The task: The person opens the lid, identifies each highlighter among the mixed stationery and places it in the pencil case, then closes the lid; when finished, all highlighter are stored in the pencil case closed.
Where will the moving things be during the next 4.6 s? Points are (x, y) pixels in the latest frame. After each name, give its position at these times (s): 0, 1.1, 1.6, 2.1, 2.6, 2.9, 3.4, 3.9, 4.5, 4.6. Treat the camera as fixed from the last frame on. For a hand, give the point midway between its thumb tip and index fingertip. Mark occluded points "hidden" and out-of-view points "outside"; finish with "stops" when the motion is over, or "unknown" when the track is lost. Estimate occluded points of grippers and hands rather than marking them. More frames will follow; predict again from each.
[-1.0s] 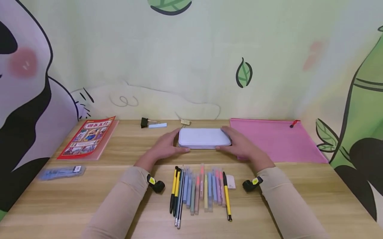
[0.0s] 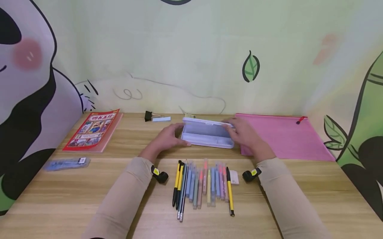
blue highlighter: (189, 181) (189, 181) (189, 181) (189, 181) (190, 182) (190, 181) (203, 159) (198, 131) (198, 134) (196, 135)
orange highlighter: (200, 189) (200, 189) (200, 189) (200, 189) (200, 189) (204, 186) (206, 183) stops
pink highlighter: (205, 177) (205, 177) (205, 177) (205, 177) (205, 177) (210, 181) (216, 176) stops
yellow highlighter: (209, 187) (209, 187) (209, 187) (209, 187) (209, 187) (213, 185) (216, 183) stops
blue highlighter: (217, 181) (217, 181) (217, 181) (217, 181) (217, 181) (222, 185) stops
purple highlighter: (221, 183) (221, 183) (221, 183) (221, 183) (221, 183) (226, 187) (225, 191) stops
dusty pink highlighter: (226, 184) (226, 184) (226, 184) (226, 184) (226, 184) (229, 189) (229, 193) stops
yellow and black pen: (230, 191) (230, 191) (230, 191) (230, 191) (230, 191) (231, 198) stops
right hand: (217, 125) (221, 118) (220, 116) (187, 160) (190, 164) (192, 166) (207, 147) (205, 126) (204, 128) (198, 138)

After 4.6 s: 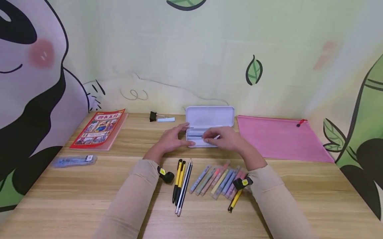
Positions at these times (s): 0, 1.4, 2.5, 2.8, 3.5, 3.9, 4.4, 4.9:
blue highlighter: (200, 179) (201, 172) (202, 133) stops
gray-green highlighter: (205, 181) (205, 181) (205, 181) (209, 172) (200, 164) stops
orange highlighter: (210, 181) (210, 181) (210, 181) (210, 175) (201, 173) stops
blue highlighter: (229, 182) (229, 182) hidden hidden hidden hidden (234, 195) (239, 207)
purple highlighter: (233, 186) (233, 186) hidden hidden hidden hidden (240, 187) (241, 185)
dusty pink highlighter: (235, 191) (235, 191) hidden hidden hidden hidden (244, 186) (245, 185)
yellow and black pen: (237, 195) (237, 195) (237, 195) (237, 195) (237, 195) (237, 195) (245, 206) (246, 205)
right hand: (202, 138) (208, 160) (210, 128) (211, 130) (211, 133) (207, 132) (204, 151) (204, 153)

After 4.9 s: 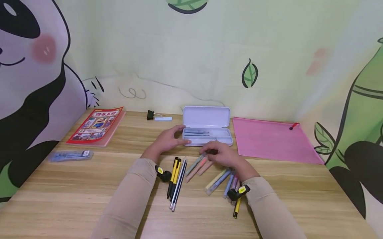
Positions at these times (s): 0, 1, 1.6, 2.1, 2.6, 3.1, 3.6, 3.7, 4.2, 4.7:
gray-green highlighter: (196, 164) (198, 152) (198, 132) stops
right hand: (200, 152) (204, 144) (207, 129) (207, 131) (208, 132) (207, 132) (207, 130) (206, 127) (193, 146) (199, 157)

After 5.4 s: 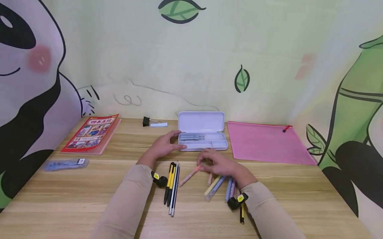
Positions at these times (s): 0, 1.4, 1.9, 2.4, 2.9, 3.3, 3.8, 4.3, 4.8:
orange highlighter: (191, 175) (200, 146) (198, 144) (198, 145) (195, 146) stops
pink highlighter: (210, 178) (212, 172) (212, 172) (212, 172) (212, 172) (206, 170) (198, 162) (196, 141) (196, 141)
right hand: (196, 163) (209, 138) (209, 139) (207, 143) (208, 149) (206, 160) (203, 157) (204, 136) (203, 136)

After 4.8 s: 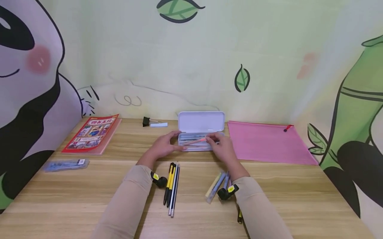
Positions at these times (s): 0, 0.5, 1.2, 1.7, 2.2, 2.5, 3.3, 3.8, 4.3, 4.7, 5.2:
yellow highlighter: (213, 185) (213, 185) (213, 185) (213, 185) (213, 185) (213, 185) (212, 183) (207, 176) (209, 163) (212, 158) (199, 133)
blue highlighter: (217, 187) (217, 187) (217, 187) (217, 187) (217, 187) (217, 187) (217, 187) (225, 189) (221, 185) stops
right hand: (203, 136) (204, 140) (204, 141) (204, 141) (199, 137) (205, 154) (214, 168) (214, 167) (216, 158) (220, 151) (209, 130)

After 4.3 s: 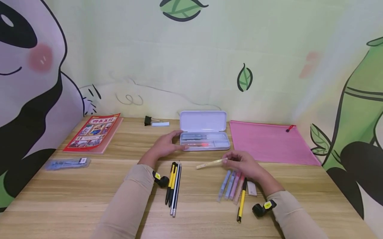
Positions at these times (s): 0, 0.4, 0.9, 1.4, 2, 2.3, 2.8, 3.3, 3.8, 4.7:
yellow highlighter: (211, 163) (214, 157) (201, 133) (198, 137) stops
blue highlighter: (224, 185) (224, 185) (224, 185) (224, 185) (224, 185) (224, 185) (224, 185) (224, 185) (224, 185) (215, 167)
right hand: (218, 158) (222, 151) (211, 130) (206, 134) (206, 134) (207, 135) (206, 131) (219, 157) (222, 168) (221, 162)

